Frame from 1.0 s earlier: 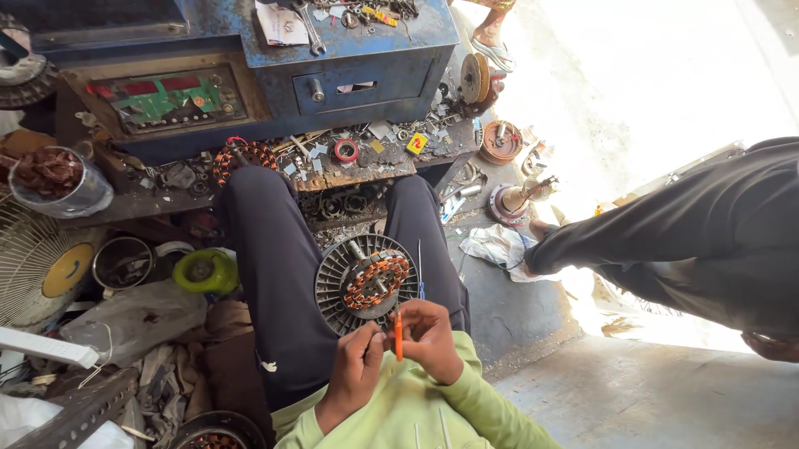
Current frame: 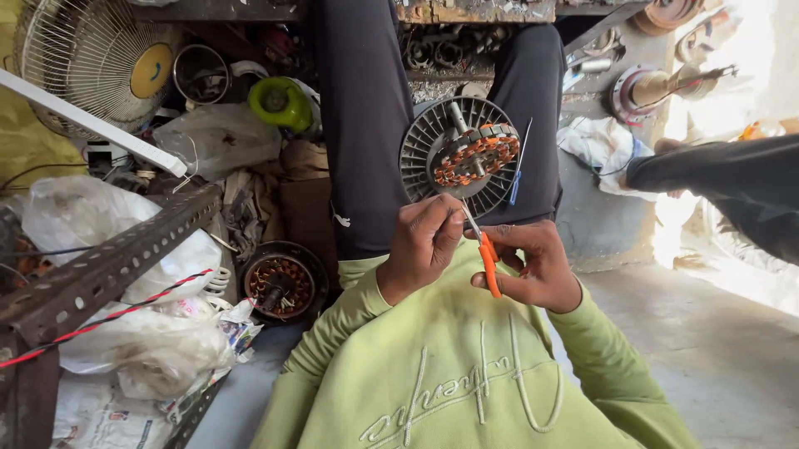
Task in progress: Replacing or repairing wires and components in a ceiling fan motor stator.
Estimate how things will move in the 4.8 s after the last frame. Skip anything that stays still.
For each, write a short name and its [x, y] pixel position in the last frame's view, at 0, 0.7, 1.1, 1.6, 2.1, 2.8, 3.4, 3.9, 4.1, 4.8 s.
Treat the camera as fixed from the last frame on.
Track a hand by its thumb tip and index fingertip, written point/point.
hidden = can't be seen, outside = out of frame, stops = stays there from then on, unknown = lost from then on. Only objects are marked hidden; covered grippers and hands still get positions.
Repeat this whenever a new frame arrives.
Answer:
orange-handled scissors: [484, 247] [488, 242] [492, 233] [481, 242] [476, 244] [479, 242] [491, 238] [574, 217] [527, 238] [526, 229]
left hand: [462, 209]/[460, 210] [459, 203]/[458, 213] [453, 196]/[460, 210] [440, 203]/[437, 226] [437, 207]/[433, 228] [449, 212]/[453, 231] [455, 218]/[450, 236] [496, 188]/[490, 207] [516, 209]/[509, 225] [478, 190]/[482, 201]
right hand: [477, 282]/[470, 234] [485, 274]/[483, 238] [494, 257]/[488, 240] [480, 273]/[474, 247] [476, 271]/[472, 250] [475, 276]/[470, 256] [491, 255]/[492, 243] [554, 247]/[574, 206] [513, 272]/[519, 236] [512, 263]/[526, 231]

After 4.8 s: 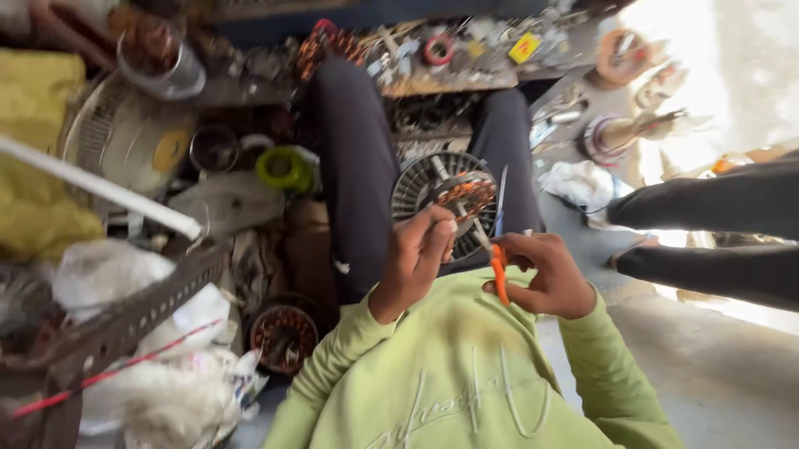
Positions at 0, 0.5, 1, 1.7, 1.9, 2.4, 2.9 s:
orange-handled scissors: [494, 257] [469, 261] [449, 277] [440, 264] [448, 263] [448, 262] [464, 262]
small white insulation paper piece: hidden [312, 153] [298, 159] [279, 167] [273, 169] [399, 243] [436, 251]
left hand: [447, 225]/[453, 234] [305, 152]/[313, 158] [227, 101]/[223, 85] [224, 103]/[222, 111] [266, 168]/[272, 170] [394, 237]/[393, 240] [437, 257]/[433, 262]
right hand: [487, 288]/[495, 259] [478, 279]/[476, 257] [454, 282]/[459, 274] [457, 280]/[453, 259] [457, 273]/[453, 261] [453, 277]/[453, 263] [442, 269]/[456, 266]

